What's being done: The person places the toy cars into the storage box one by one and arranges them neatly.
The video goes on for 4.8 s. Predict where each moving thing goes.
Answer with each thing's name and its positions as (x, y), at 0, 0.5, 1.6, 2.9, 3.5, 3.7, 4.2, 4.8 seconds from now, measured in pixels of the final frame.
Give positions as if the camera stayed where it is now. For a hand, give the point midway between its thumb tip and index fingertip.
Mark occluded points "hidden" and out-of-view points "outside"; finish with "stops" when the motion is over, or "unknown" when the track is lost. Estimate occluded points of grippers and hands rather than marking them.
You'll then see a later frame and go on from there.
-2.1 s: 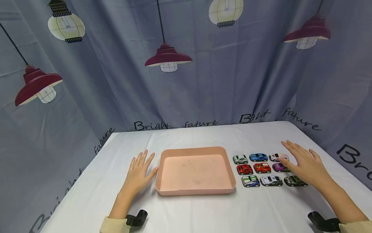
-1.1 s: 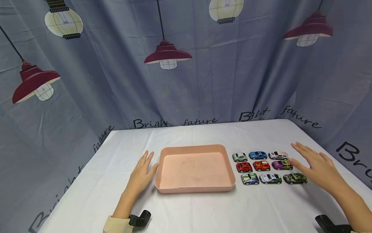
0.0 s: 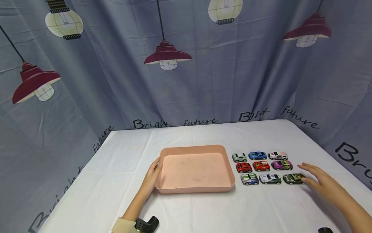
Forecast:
green camouflage toy car: (295, 179) (295, 179) (293, 177) (263, 166) (236, 163) (227, 165) (207, 167) (188, 173)
right hand: (304, 170) (303, 175) (298, 176) (270, 167) (242, 165) (234, 165) (214, 168) (195, 173)

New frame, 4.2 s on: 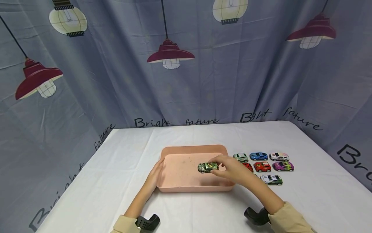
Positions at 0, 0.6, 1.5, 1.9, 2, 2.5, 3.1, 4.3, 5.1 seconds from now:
green camouflage toy car: (208, 167) (190, 172) (180, 179) stops
right hand: (215, 168) (196, 173) (185, 180) (186, 180) (186, 179) (191, 174) (205, 170) (244, 163) (271, 156)

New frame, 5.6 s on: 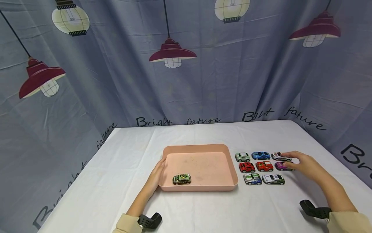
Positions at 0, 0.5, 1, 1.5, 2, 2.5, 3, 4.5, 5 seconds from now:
purple and green toy car: (285, 166) (285, 166) (285, 165) (285, 162) (275, 158) (258, 159) (243, 161) (183, 169) (180, 168)
right hand: (286, 159) (289, 164) (289, 164) (288, 161) (278, 159) (262, 161) (246, 163) (188, 170) (185, 169)

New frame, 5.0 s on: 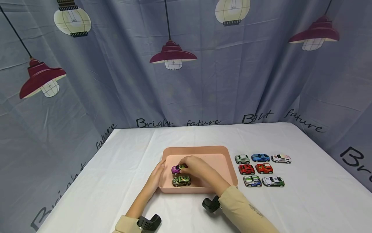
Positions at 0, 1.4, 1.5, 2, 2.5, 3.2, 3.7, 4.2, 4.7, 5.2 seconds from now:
right hand: (184, 170) (187, 169) (189, 167) (195, 165) (203, 166) (217, 168) (232, 169) (250, 168) (267, 165) (282, 161)

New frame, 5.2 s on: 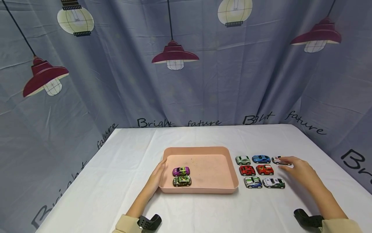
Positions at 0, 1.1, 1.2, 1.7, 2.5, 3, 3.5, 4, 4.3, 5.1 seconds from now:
white and pink toy car: (281, 160) (281, 159) (281, 159) (283, 158) (273, 159) (261, 165) (244, 172) (221, 173) (206, 175) (189, 161)
right hand: (283, 162) (286, 160) (286, 161) (287, 161) (277, 161) (264, 166) (246, 173) (225, 174) (211, 176) (194, 162)

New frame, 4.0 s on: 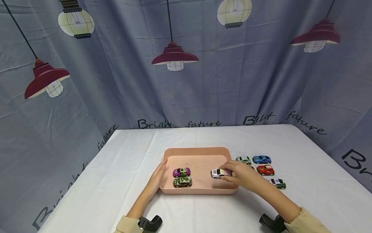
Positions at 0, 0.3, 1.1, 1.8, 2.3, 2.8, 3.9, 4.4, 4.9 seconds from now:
white and pink toy car: (221, 173) (206, 176) (189, 162) (183, 164) stops
right hand: (226, 174) (211, 176) (194, 163) (187, 164) (187, 162) (190, 160) (212, 162) (228, 165) (248, 169)

